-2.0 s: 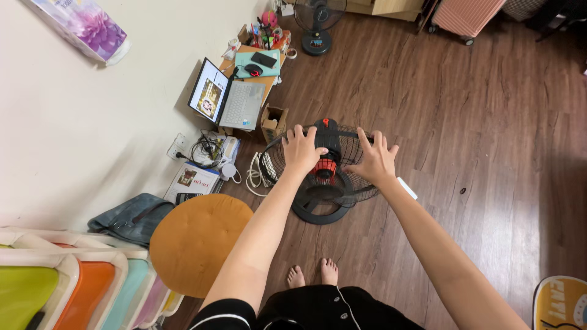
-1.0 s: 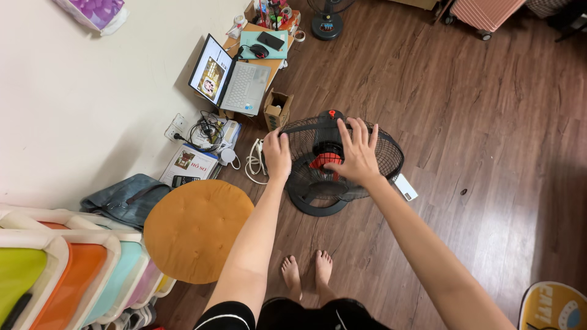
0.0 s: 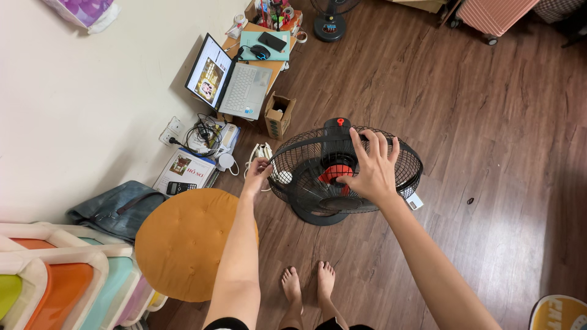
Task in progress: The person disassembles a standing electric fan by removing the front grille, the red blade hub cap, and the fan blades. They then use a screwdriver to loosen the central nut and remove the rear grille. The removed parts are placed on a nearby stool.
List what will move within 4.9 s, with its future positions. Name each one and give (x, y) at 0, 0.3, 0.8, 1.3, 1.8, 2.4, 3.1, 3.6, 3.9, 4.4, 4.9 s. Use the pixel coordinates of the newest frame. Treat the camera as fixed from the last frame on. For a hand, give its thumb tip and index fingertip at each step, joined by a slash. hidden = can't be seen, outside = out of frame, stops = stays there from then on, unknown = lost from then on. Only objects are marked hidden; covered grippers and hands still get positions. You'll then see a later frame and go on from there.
black standing fan with red hub: (336, 171) (336, 171) (340, 176) (354, 186) (358, 181) (360, 182) (354, 178) (356, 182) (355, 183) (356, 187) (356, 190)
left hand: (273, 166)/(270, 161) (272, 166)/(269, 163) (300, 158)/(287, 147) (377, 183)/(396, 136) (373, 180)/(391, 135) (370, 181)/(390, 138) (384, 174)/(395, 128) (386, 178)/(399, 131) (386, 180)/(399, 132) (384, 185)/(399, 138) (387, 184)/(403, 137)
right hand: (338, 183)/(352, 131) (338, 181)/(354, 131) (395, 154)/(405, 139) (395, 194)/(420, 155) (391, 191)/(420, 157) (388, 192)/(420, 161) (386, 200)/(403, 183) (401, 189)/(395, 183) (404, 189)/(399, 186) (410, 188)/(403, 185) (410, 188)/(409, 184)

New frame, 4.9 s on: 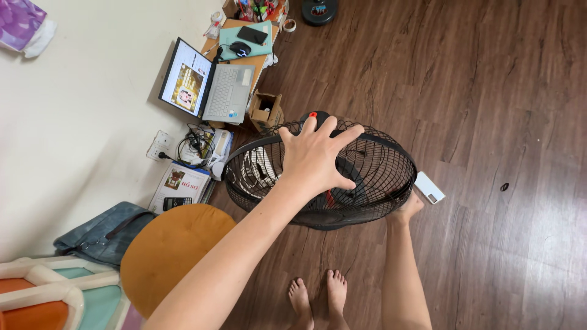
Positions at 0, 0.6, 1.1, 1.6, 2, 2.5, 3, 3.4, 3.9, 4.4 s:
black standing fan with red hub: (330, 192) (329, 191) (321, 177) (309, 173) (297, 187) (272, 189) (269, 181) (277, 175) (280, 171) (267, 171)
black wire front grille: (321, 206) (320, 207) (322, 201) (323, 199) (302, 216) (281, 218) (280, 207) (287, 198) (288, 196) (275, 198)
left hand: (349, 188)/(360, 127) (349, 190)/(359, 129) (353, 189)/(361, 133) (345, 176)/(354, 132) (287, 193)/(270, 129) (262, 189)/(246, 146) (209, 162)/(213, 148) (216, 155)/(226, 156) (212, 149)/(226, 157) (235, 135)/(234, 114)
right hand: (405, 180)/(403, 175) (407, 183)/(406, 180) (421, 179)/(414, 180) (421, 181)/(417, 177) (331, 187)/(348, 134) (299, 194)/(309, 146) (288, 156)/(303, 123) (289, 110)/(294, 105) (295, 99)/(302, 100) (281, 119)/(285, 102)

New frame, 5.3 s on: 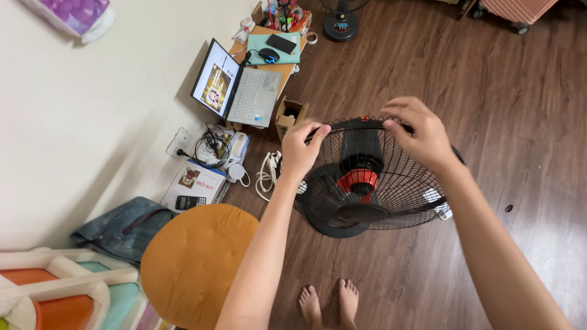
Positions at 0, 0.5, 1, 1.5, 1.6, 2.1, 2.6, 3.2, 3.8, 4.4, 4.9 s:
black standing fan with red hub: (358, 179) (365, 187) (353, 185) (352, 187) (351, 186) (361, 186) (353, 177) (342, 176) stops
black wire front grille: (365, 206) (376, 212) (378, 213) (375, 215) (368, 212) (391, 208) (383, 224) (354, 262) outside (170, 273) (171, 250)
left hand: (328, 126)/(322, 126) (440, 153)/(427, 125) (455, 145)/(425, 138) (454, 139)/(427, 134) (471, 136)/(461, 115) (450, 170)/(444, 132) (434, 221)/(442, 187) (336, 289)/(326, 267) (204, 303)/(203, 306) (146, 326)/(155, 311) (147, 317)/(134, 302)
right hand: (385, 124)/(383, 110) (470, 158)/(460, 146) (457, 147)/(448, 138) (460, 141)/(451, 139) (461, 141)/(451, 139) (461, 141)/(448, 138) (475, 156)/(470, 148) (397, 232)/(402, 238) (288, 307)/(304, 311) (181, 309)/(182, 298) (225, 253)/(227, 235)

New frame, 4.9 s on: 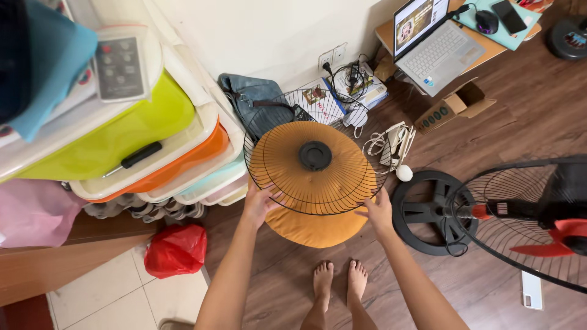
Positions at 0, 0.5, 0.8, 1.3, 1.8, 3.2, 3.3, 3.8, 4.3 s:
black standing fan with red hub: (546, 220) (546, 220) (546, 220) (546, 220) (546, 220) outside outside outside outside
left hand: (270, 195)/(259, 172) (265, 192)/(255, 173) (265, 190)/(251, 177) (312, 177)/(293, 154) outside outside outside outside outside
right hand: (365, 198)/(373, 183) (353, 202)/(363, 192) (352, 204)/(368, 196) (386, 210)/(398, 204) outside outside outside outside outside

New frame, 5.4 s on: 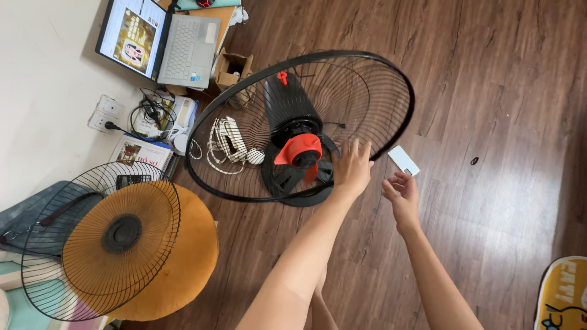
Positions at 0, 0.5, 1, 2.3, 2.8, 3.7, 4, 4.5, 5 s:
black standing fan with red hub: (301, 147) (295, 149) (295, 148) (292, 151) (291, 152) (245, 170) (231, 178) (243, 202) (265, 183)
left hand: (372, 163)/(369, 142) (378, 182)/(375, 166) (379, 181)/(376, 169) (384, 165)/(376, 171) (387, 170)/(374, 167) (177, 145)/(174, 131) (179, 147)/(173, 143) (204, 177)/(195, 165) (217, 172)/(200, 166)
right hand: (386, 183)/(395, 174) (385, 168)/(381, 157) (388, 173)/(382, 165) (386, 181)/(384, 176) (388, 184)/(389, 176) (223, 106)/(231, 94) (245, 100)/(243, 99) (261, 136)/(253, 118) (228, 157)/(224, 143)

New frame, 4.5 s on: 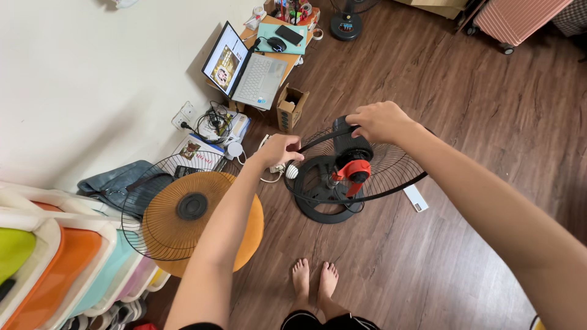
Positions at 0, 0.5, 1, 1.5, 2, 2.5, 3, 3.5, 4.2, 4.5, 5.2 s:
black standing fan with red hub: (354, 167) (358, 162) (357, 148) (354, 148) (356, 146) (354, 147) (348, 144) (350, 161) (356, 164) (356, 155) (356, 156)
left hand: (302, 158)/(295, 150) (313, 156)/(302, 150) (307, 155)/(303, 150) (300, 155)/(300, 149) (301, 153)/(295, 143) (287, 149)/(286, 144) (282, 151)/(283, 145) (278, 148)/(281, 142) (288, 150)/(295, 137) (291, 148)/(298, 140) (293, 153)/(295, 146)
right hand: (356, 136)/(352, 124) (316, 150)/(315, 140) (324, 134)/(313, 131) (319, 129)/(312, 132) (323, 130)/(318, 129) (305, 121)/(292, 122) (297, 128)/(298, 132) (304, 133)/(302, 136) (314, 132)/(311, 134) (318, 130)/(316, 134) (314, 134)/(311, 138)

